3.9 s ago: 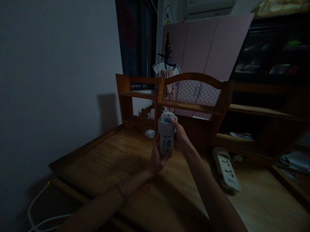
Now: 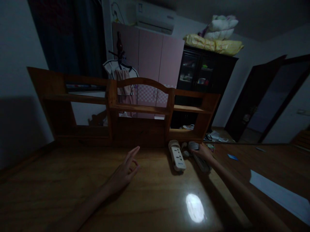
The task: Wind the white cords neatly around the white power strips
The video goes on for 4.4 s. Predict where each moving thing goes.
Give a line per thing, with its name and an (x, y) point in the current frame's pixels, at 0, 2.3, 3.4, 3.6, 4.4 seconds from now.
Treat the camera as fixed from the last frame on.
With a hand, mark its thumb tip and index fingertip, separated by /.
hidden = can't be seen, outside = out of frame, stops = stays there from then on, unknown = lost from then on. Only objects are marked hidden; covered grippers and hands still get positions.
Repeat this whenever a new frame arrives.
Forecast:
cream-white power strip with cord: (177, 156) (177, 156) (176, 154) (175, 154) (156, 162)
left hand: (138, 166)/(139, 149) (136, 168)/(132, 176) (146, 162)/(138, 175) (148, 165)/(140, 178) (147, 162)/(145, 167)

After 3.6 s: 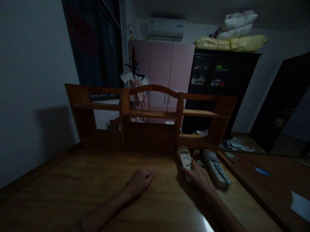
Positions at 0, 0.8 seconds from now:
cream-white power strip with cord: (186, 162) (163, 169)
left hand: (155, 171)/(147, 185) (155, 169)/(153, 173)
right hand: (185, 167)/(189, 158) (169, 185)/(167, 160)

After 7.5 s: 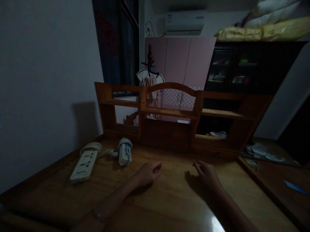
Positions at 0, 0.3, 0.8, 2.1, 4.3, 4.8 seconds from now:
white power strip with blue sockets: (125, 152) (125, 152) (125, 152) (125, 152) (139, 147) (141, 150)
left hand: (159, 174)/(160, 172) (160, 176)/(160, 175) (159, 174)/(159, 173) (159, 171)/(158, 173) (143, 155)/(136, 141) (146, 158)/(140, 143)
right hand: (196, 163)/(195, 168) (194, 166)/(193, 171) (194, 167)/(193, 172) (193, 168)/(193, 175) stops

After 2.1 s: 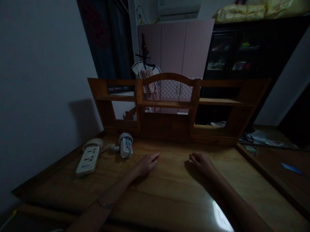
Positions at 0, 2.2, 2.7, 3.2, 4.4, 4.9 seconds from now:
white power strip with blue sockets: (126, 146) (138, 140) (141, 143) (157, 136) (174, 139) (191, 155)
left hand: (158, 161)/(158, 162) (143, 147)/(135, 134) (146, 150)/(139, 136) (156, 153)/(156, 137) unknown
right hand: (191, 156)/(191, 162) (192, 156)/(191, 161) (191, 156)/(192, 162) (191, 156)/(189, 156) (186, 159)/(181, 158) (212, 144)/(208, 142)

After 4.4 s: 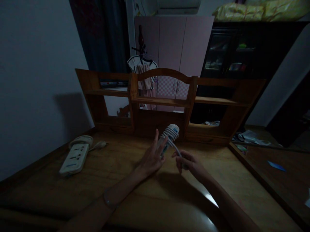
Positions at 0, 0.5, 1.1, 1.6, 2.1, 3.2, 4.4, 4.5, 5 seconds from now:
white power strip with blue sockets: (168, 138) (184, 154) (163, 139) (173, 145) (169, 144) (177, 150) (154, 135) (153, 137) (168, 143)
right hand: (179, 159)/(174, 158) (205, 143)/(202, 141) (180, 156)/(182, 145) (171, 166)/(168, 162) (179, 153)/(177, 154) (195, 146)/(195, 145) (191, 147)/(190, 152) (190, 148)/(189, 153) (204, 142)/(198, 141)

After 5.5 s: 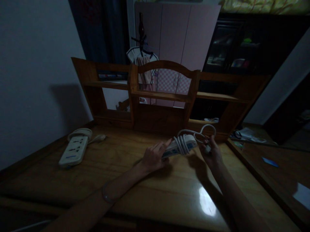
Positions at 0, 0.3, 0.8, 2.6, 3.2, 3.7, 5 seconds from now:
white power strip with blue sockets: (180, 146) (169, 136) (158, 133) (195, 180) (173, 139) (171, 141) (179, 155)
left hand: (167, 158)/(171, 140) (165, 152)/(161, 133) (161, 145)/(155, 134) (174, 170)/(185, 164) (165, 152)/(164, 133) (166, 151)/(163, 134) (171, 160)/(171, 146)
right hand: (211, 136)/(208, 138) (209, 138)/(205, 142) (221, 141)/(215, 143) (239, 131)/(234, 132) (174, 155)/(177, 152) (179, 156)/(175, 154) (206, 139)/(201, 142)

